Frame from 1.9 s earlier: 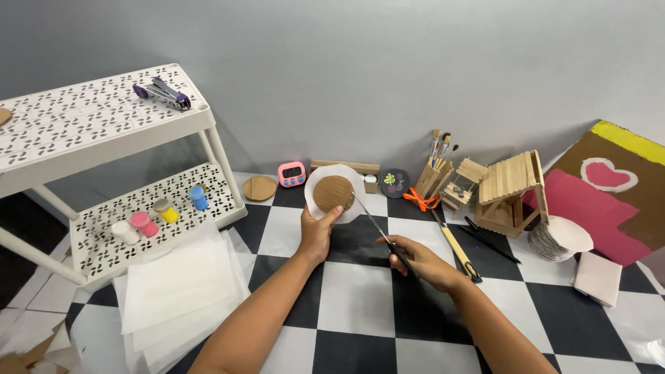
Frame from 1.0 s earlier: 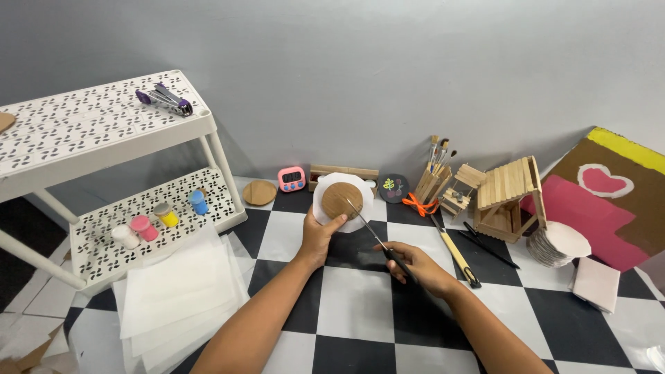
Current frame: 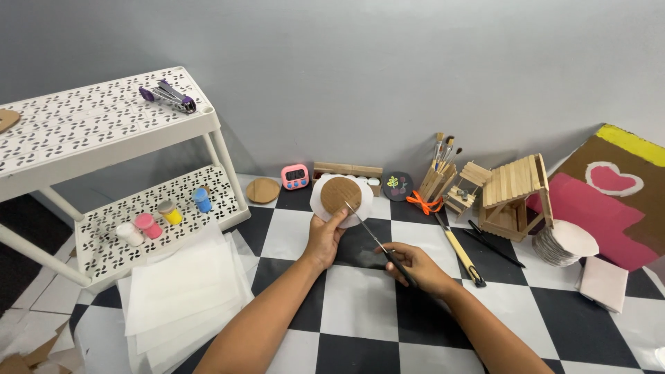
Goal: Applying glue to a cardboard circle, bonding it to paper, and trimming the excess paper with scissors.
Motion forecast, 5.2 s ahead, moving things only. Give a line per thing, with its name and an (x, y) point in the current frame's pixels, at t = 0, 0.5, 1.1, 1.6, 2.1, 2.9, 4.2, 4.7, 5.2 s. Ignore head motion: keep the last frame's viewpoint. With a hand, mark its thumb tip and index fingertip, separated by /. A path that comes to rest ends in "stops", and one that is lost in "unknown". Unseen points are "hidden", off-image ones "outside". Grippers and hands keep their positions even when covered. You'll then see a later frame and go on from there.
left hand: (350, 208)/(338, 196) (342, 206)/(333, 196) (346, 209)/(337, 197) (345, 209)/(334, 197) (343, 213)/(332, 199) (348, 213)/(336, 199) (340, 211)/(331, 199) (336, 206)/(326, 196) (340, 212)/(331, 201)

